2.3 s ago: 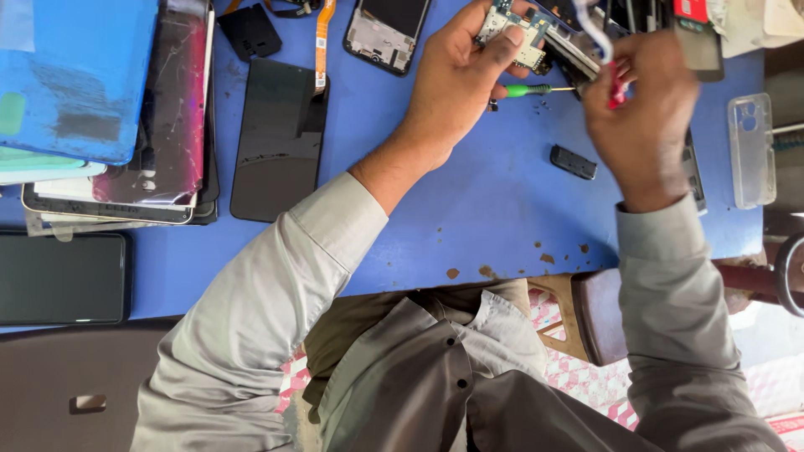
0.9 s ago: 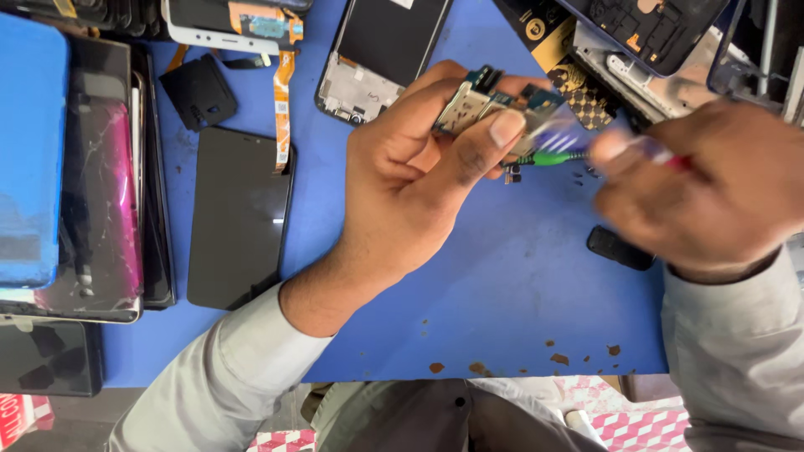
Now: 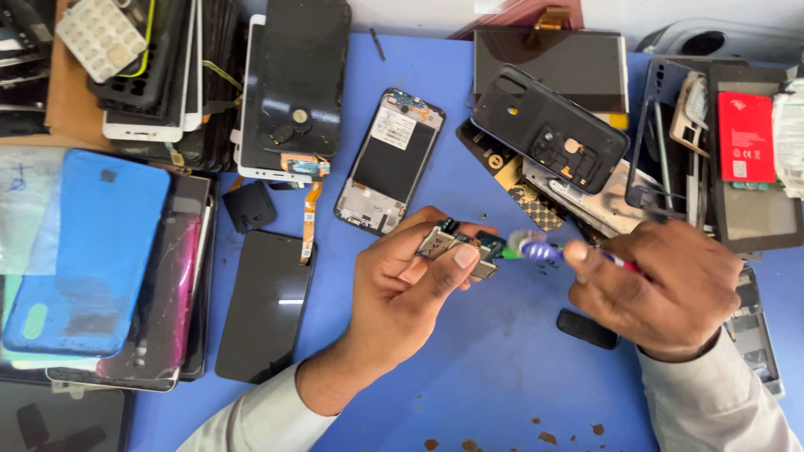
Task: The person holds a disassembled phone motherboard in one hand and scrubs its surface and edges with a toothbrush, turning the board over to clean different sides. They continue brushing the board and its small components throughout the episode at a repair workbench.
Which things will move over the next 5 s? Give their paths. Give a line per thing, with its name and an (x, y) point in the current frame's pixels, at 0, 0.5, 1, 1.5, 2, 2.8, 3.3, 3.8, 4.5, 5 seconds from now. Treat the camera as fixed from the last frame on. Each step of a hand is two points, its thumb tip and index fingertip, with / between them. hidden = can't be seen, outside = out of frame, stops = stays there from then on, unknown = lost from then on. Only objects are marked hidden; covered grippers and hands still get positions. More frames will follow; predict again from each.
phone motherboard: (461, 249) (468, 239) (460, 227) (457, 204) (466, 186) stops
blue, white and pink toothbrush: (584, 255) (574, 250) (552, 249) (553, 236) (550, 219) (558, 213) (547, 209) (546, 217) (536, 224) (544, 214)
left hand: (469, 255)/(486, 238) (471, 241)/(488, 226) (470, 229)/(484, 212) (469, 216)/(447, 197) (464, 206)/(472, 198) (464, 201)/(473, 212) (454, 201)/(468, 199) (455, 199)/(469, 198) (466, 200)/(474, 193) (459, 199)/(470, 193)
right hand: (591, 256)/(575, 241) (574, 243)/(554, 236) (554, 250)/(541, 249) (552, 244)/(539, 228) (567, 229)/(540, 216) (568, 226)/(547, 213) (562, 237)/(539, 223) (563, 228)/(542, 212) (565, 242)/(544, 224) (565, 230)/(545, 214)

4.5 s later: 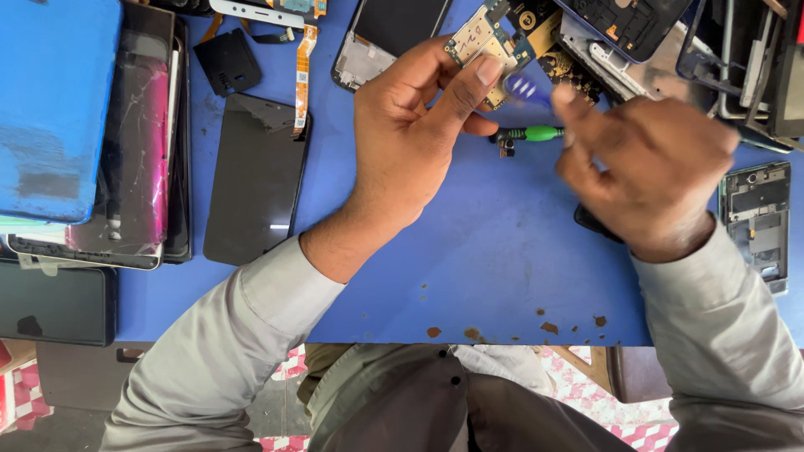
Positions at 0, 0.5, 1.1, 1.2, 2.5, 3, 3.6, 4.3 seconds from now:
blue, white and pink toothbrush: (563, 108) (574, 94) (551, 119) (570, 95) (570, 106) (550, 111) (553, 101) (549, 108)
left hand: (489, 67)/(496, 64) (482, 64)/(492, 64) (480, 64)/(486, 78) (482, 64)/(484, 82) (495, 55)/(492, 85) (487, 62)/(483, 79) (475, 55)/(485, 51) (483, 67)/(490, 66)
right hand: (591, 131)/(574, 103) (594, 116)/(577, 90) (593, 127)/(568, 98) (588, 119)/(567, 88) (595, 121)/(583, 91) (584, 120)/(573, 95) (570, 117)/(559, 84) (577, 130)/(564, 100)

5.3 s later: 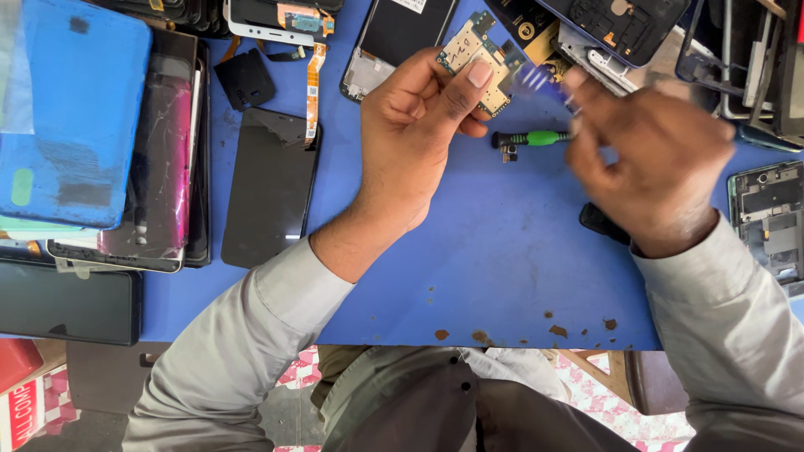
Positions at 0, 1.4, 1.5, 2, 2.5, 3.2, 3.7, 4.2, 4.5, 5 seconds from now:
phone motherboard: (482, 64) (536, 117) (538, 116) (546, 116) (542, 116) (533, 115) (534, 114) (539, 114) stops
blue, white and pink toothbrush: (572, 100) (583, 146) (584, 145) (575, 149) (571, 148) (580, 144) (597, 137) (630, 109) (632, 107) (689, 87)
left hand: (476, 72)/(486, 74) (534, 128)/(543, 118) (534, 130)/(544, 116) (532, 136)/(546, 117) (530, 135)/(544, 117) (528, 120)/(533, 108) (529, 110)/(526, 103) (528, 111)/(530, 102) (527, 112)/(530, 105) (512, 117)/(508, 107)
right hand: (587, 118)/(577, 81) (550, 136)/(580, 133) (555, 137)/(581, 132) (550, 137)/(575, 128) (550, 140)/(574, 137) (557, 129)/(580, 128) (565, 130)/(582, 123) (578, 125)/(597, 109) (577, 125)/(596, 107) (634, 84)/(626, 84)

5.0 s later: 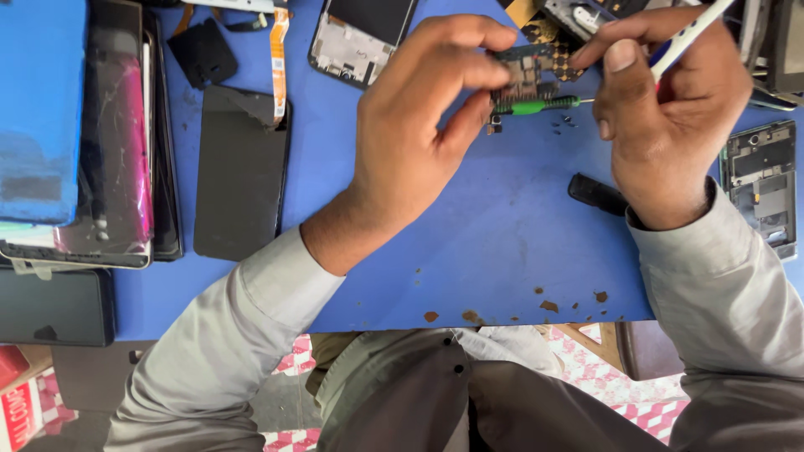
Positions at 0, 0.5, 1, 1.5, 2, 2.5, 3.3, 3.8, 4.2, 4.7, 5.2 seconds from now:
phone motherboard: (524, 75) (529, 104) (528, 87) (521, 80) (535, 79) (522, 72) (474, 25) (480, 27) (486, 29) (531, 87) (533, 90)
blue, white and pink toothbrush: (681, 44) (629, 72) (654, 62) (626, 76) (619, 80) (613, 97) (550, 81) (549, 85) (602, 52) (604, 68) (599, 77)
left hand: (495, 85)/(490, 73) (509, 125)/(510, 131) (499, 101)/(490, 86) (508, 92)/(494, 81) (525, 106)/(511, 82) (514, 88)/(494, 71) (470, 45)/(453, 40) (478, 58)/(454, 60) (471, 57)/(454, 46) (519, 105)/(505, 88) (524, 103)/(514, 85)
right hand: (623, 43)/(615, 44) (579, 94)/(565, 105) (596, 73)/(586, 60) (552, 95)/(564, 72) (551, 96)/(562, 80) (564, 104)/(584, 67) (573, 89)/(557, 57) (568, 87)/(560, 53) (597, 64)/(604, 24) (558, 101)/(571, 59) (549, 106)/(581, 46)

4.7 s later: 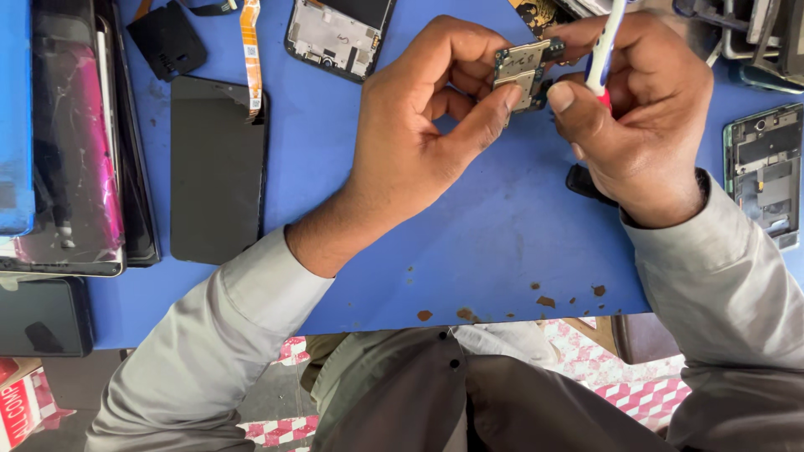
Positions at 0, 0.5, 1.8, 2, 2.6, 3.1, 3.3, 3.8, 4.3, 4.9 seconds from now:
phone motherboard: (526, 72) (528, 75) (536, 74) (535, 75) (538, 73) (528, 70) (529, 72) (528, 72) (508, 62) (509, 80)
blue, white and pink toothbrush: (604, 50) (599, 60) (595, 63) (594, 63) (601, 61) (597, 62) (589, 64) (595, 64) (587, 54) (590, 75)
left hand: (514, 92)/(499, 74) (519, 90)/(508, 71) (526, 95)/(507, 80) (528, 97)/(509, 82) (529, 94)/(510, 76) (520, 85)/(502, 67) (519, 93)/(503, 75) (518, 93)/(505, 74) (495, 76)/(470, 47) (511, 101)/(507, 75)
right hand: (555, 87)/(569, 40) (546, 91)/(580, 26) (545, 96)/(560, 51) (545, 95)/(561, 58) (549, 91)/(559, 59) (549, 89)/(563, 45) (542, 90)/(555, 51) (538, 90)/(552, 56) (529, 88)/(546, 60) (541, 97)/(565, 88)

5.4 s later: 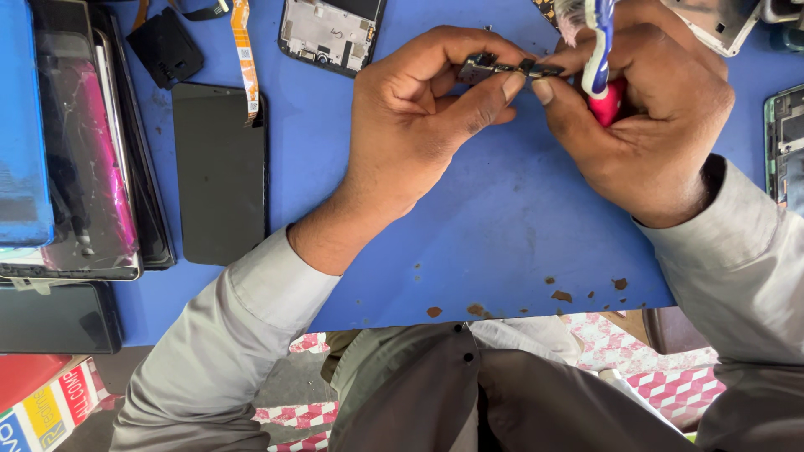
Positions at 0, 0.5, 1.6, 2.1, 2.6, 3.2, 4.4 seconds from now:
phone motherboard: (510, 69) (512, 68) (505, 77) (516, 64) (514, 78) (532, 112) (517, 130)
blue, white and pink toothbrush: (598, 60) (602, 62) (590, 80) (613, 62) (623, 58) (607, 74) (579, 106)
left hand: (506, 86)/(508, 65) (511, 92)/(510, 64) (511, 97)/(509, 72) (511, 87)/(516, 55) (516, 65)/(496, 38) (511, 61)/(500, 90) (499, 63)/(495, 89)
right hand: (552, 83)/(570, 71) (555, 87)/(575, 74) (550, 90)/(578, 76) (561, 83)/(584, 66) (575, 79)/(579, 58) (581, 99)/(572, 81) (559, 110)/(554, 95)

